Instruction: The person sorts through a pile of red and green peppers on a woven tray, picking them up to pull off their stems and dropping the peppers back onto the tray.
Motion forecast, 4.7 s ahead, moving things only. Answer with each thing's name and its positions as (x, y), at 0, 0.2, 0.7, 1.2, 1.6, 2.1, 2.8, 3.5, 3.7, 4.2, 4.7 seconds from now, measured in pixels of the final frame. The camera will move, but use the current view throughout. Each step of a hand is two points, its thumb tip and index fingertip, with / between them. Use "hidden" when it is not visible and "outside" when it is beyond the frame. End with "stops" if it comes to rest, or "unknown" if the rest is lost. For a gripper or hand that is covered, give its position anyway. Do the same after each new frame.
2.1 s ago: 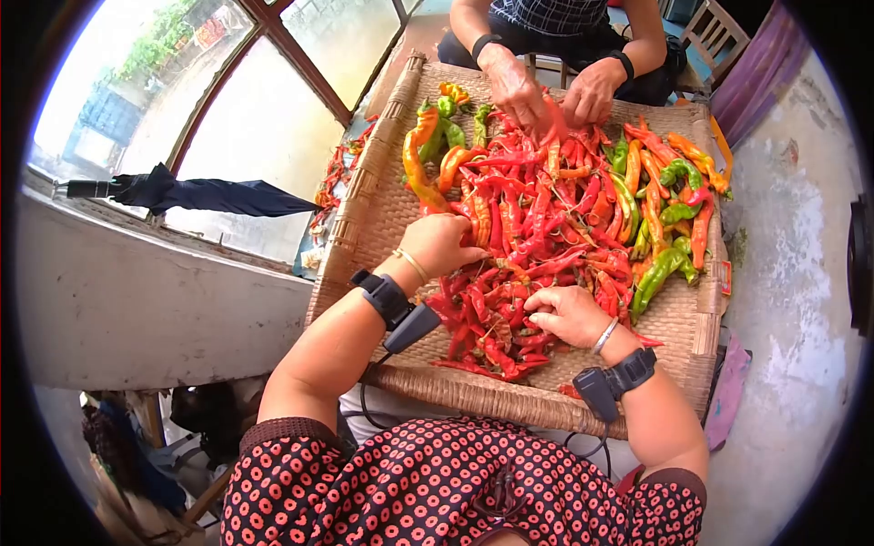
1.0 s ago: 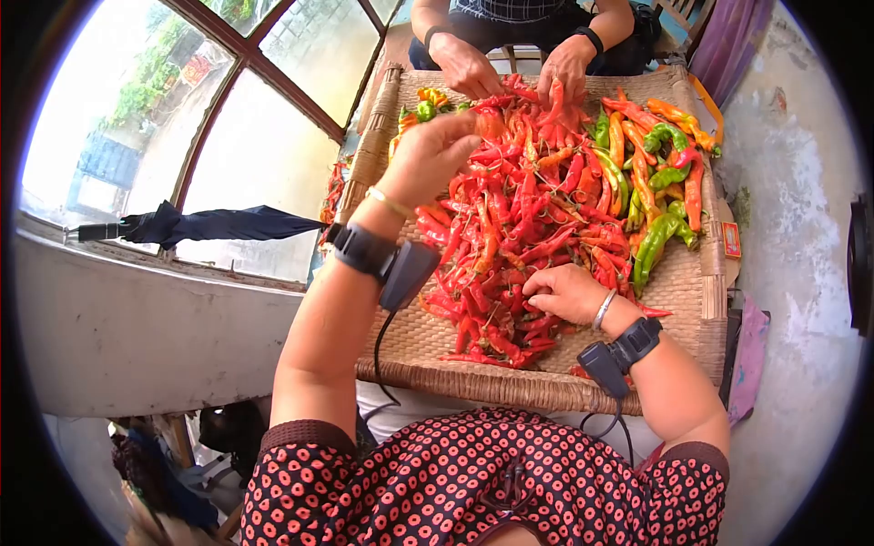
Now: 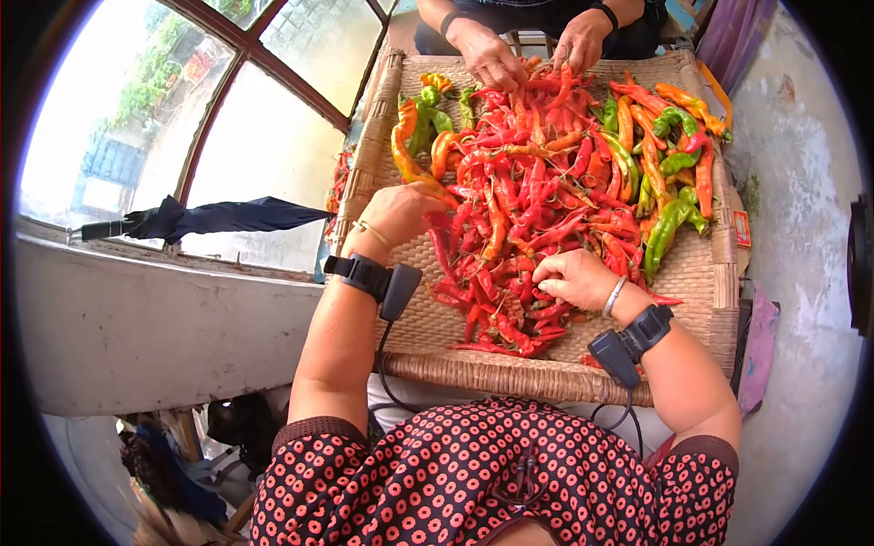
long orange pepper: (496, 225) (496, 225) (496, 225) (496, 225) (496, 225) (506, 208) hidden hidden hidden hidden hidden
plump orange-red pepper: hidden hidden hidden hidden hidden hidden (552, 227) (552, 227) (555, 243) (479, 162) (472, 167)
left hand: (432, 218)/(446, 211) (424, 229)/(431, 220) (436, 242)/(435, 234) (469, 221)/(453, 219) (495, 167)/(498, 175) (497, 235)/(484, 238) (520, 126)/(521, 135) (508, 242)/(518, 222) (507, 240)/(513, 224) (494, 230)/(489, 204) (514, 287)/(510, 275)
right hand: (543, 286)/(537, 280) (543, 288)/(538, 281) (543, 284)/(538, 280) (542, 285)/(537, 282) (542, 283)/(537, 282) (543, 282)/(538, 280) (544, 283)/(538, 281) (544, 286)/(540, 282) (545, 285)/(539, 281) (545, 285)/(538, 282) (556, 268)/(546, 253)

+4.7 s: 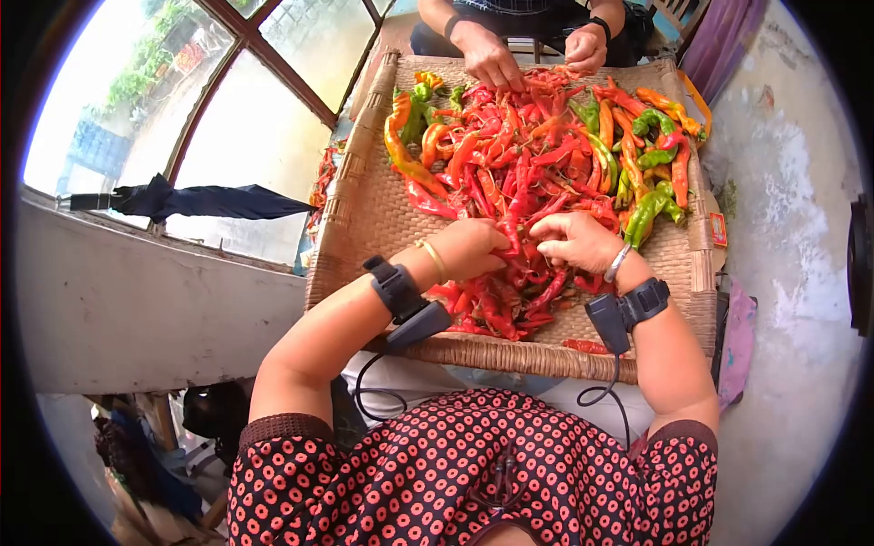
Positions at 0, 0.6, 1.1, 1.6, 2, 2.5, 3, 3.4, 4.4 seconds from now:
small orange pepper: hidden hidden hidden (486, 225) (495, 204) (521, 237) (560, 170) hidden hidden
left hand: (500, 265)/(496, 254) (478, 239)/(478, 227) (477, 255)/(477, 250) (473, 201)/(472, 207) (473, 184)/(475, 190) (511, 221)/(512, 225) (489, 194)/(488, 194) (470, 172)/(465, 170) (512, 245)/(509, 241)
right hand: (540, 247)/(531, 234) (544, 224)/(538, 219) (534, 238)/(528, 229) (546, 280)/(545, 267) (567, 254)/(572, 250) (531, 242)/(524, 230) (568, 189)/(559, 188) (572, 226)/(575, 216) (586, 240)/(577, 232)

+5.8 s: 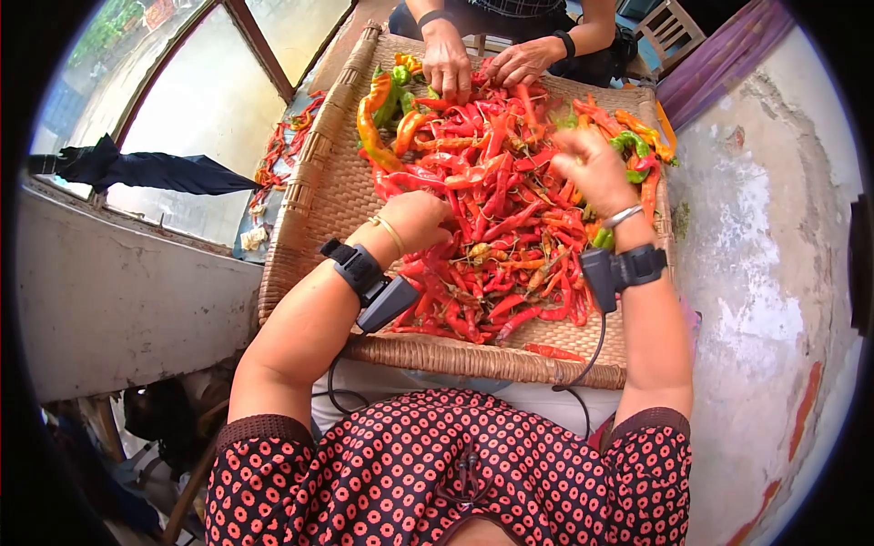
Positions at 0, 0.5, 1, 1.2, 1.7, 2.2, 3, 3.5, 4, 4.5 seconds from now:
smooth red pepper: (513, 222) (510, 226) (492, 224) (491, 225) (526, 108) hidden hidden hidden hidden hidden
thin yellow pepper: hidden hidden hidden hidden hidden (490, 251) (491, 252) (517, 255) (523, 252) (545, 235)
orange-red pepper: hidden hidden hidden hidden hidden hidden (525, 224) (520, 235) (516, 128) hidden
left hand: (442, 235)/(443, 222) (471, 232)/(450, 230) (483, 253)/(468, 261) (483, 255)/(469, 264) (524, 119)/(521, 128) (462, 190)/(446, 180) (508, 139)/(512, 126) (518, 242)/(521, 237) (495, 132)/(486, 129) (531, 253)/(529, 238)
right hand: (556, 161)/(557, 138) (540, 223)/(542, 216) (582, 147)/(595, 115) (560, 240)/(551, 212) (534, 281)/(534, 266) (512, 275)/(504, 251) (510, 266)/(505, 256) (579, 227)/(567, 236) (560, 263)/(561, 271) (595, 231)/(580, 245)

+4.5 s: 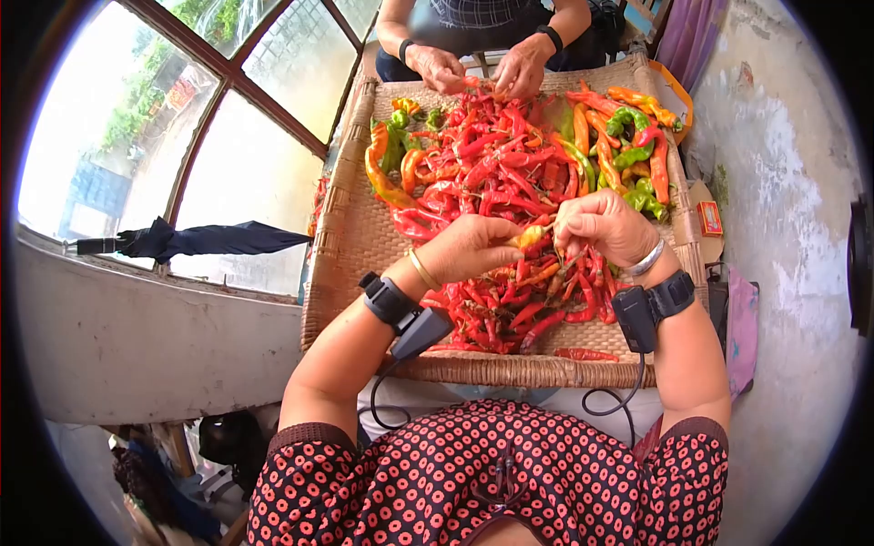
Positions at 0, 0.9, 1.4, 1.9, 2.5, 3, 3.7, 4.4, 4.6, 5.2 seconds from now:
left hand: (521, 258)/(523, 244) (465, 303)/(488, 279) (452, 249)/(454, 244) (424, 259)/(409, 257) (429, 280)/(420, 282) (433, 283)/(422, 279) (430, 282)/(425, 283) (462, 274)/(462, 265) (473, 228)/(477, 226) (507, 241)/(509, 232)
right hand: (567, 222)/(561, 240) (517, 334)/(502, 318) (532, 278)/(521, 252) (526, 288)/(529, 293) (524, 366)/(526, 362) (510, 406)/(520, 379) (501, 373)/(504, 358) (521, 315)/(498, 287) (522, 314)/(506, 292) (514, 307)/(498, 285)

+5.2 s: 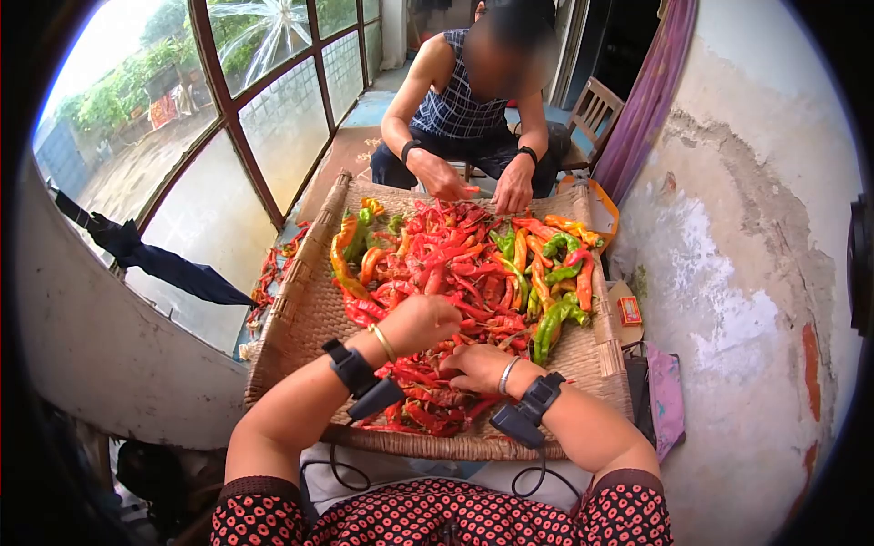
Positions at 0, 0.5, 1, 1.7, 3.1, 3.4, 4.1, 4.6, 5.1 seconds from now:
red pepper: hidden (467, 341) (440, 280) hidden hidden hidden hidden hidden hidden
curved red pepper: hidden hidden hidden (468, 357) (489, 234) hidden hidden hidden hidden
left hand: (454, 329)/(456, 322) (470, 353)/(472, 335) (433, 287)/(442, 287) (458, 368)/(461, 351) (450, 354)/(444, 358) (446, 310)/(449, 324) (421, 315)/(430, 276) (417, 329)/(431, 307) (438, 359)/(450, 339)
right hand: (453, 385)/(440, 367) (474, 343)/(473, 353) (479, 357)/(474, 347) (470, 353)/(467, 350) (529, 261)/(522, 246) (462, 346)/(452, 337) (477, 368)/(487, 374) (483, 289)/(476, 288) (446, 293)/(444, 291)

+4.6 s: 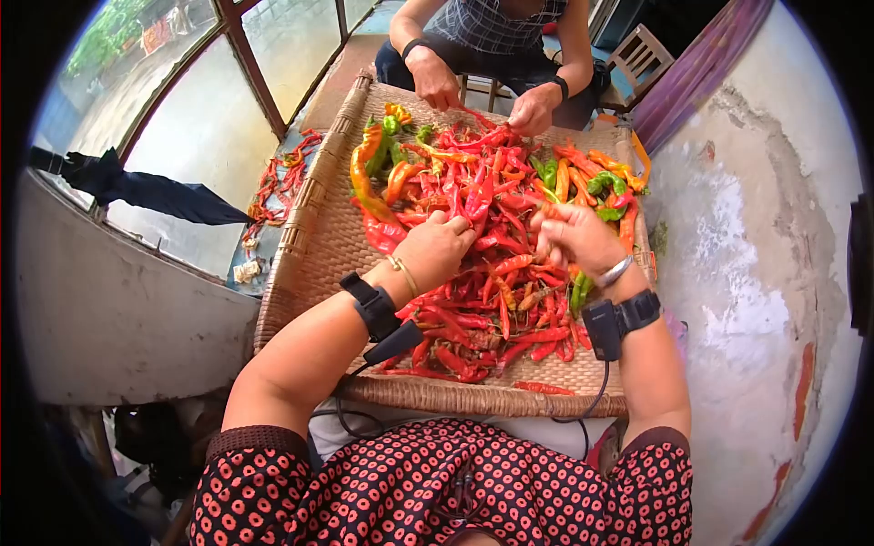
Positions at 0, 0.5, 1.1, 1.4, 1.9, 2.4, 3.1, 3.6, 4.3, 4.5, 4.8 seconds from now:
long red pepper: (500, 242) (497, 240) (523, 236) (523, 219) (498, 239) (512, 193) hidden hidden hidden hidden hidden
tapered red pepper: hidden hidden hidden hidden hidden hidden hidden hidden hidden (492, 243) (511, 233)
left hand: (454, 261)/(472, 236) (480, 300)/(495, 277) (486, 300)/(484, 290) (483, 280)/(474, 272) (480, 239)/(479, 229) (460, 252)/(472, 221) (473, 274)/(468, 272) (502, 309)/(513, 298) (479, 256)/(479, 220) (487, 263)/(486, 240) (484, 255)/(479, 252)
right hand: (545, 225)/(533, 223) (500, 225)/(494, 220) (559, 208)/(557, 212) (581, 198)/(570, 191) (511, 235)/(514, 225) (546, 224)/(538, 224) (482, 251)/(482, 230) (547, 219)/(539, 224) (517, 219)/(517, 204) (507, 236)/(513, 230) (538, 250)/(542, 253)

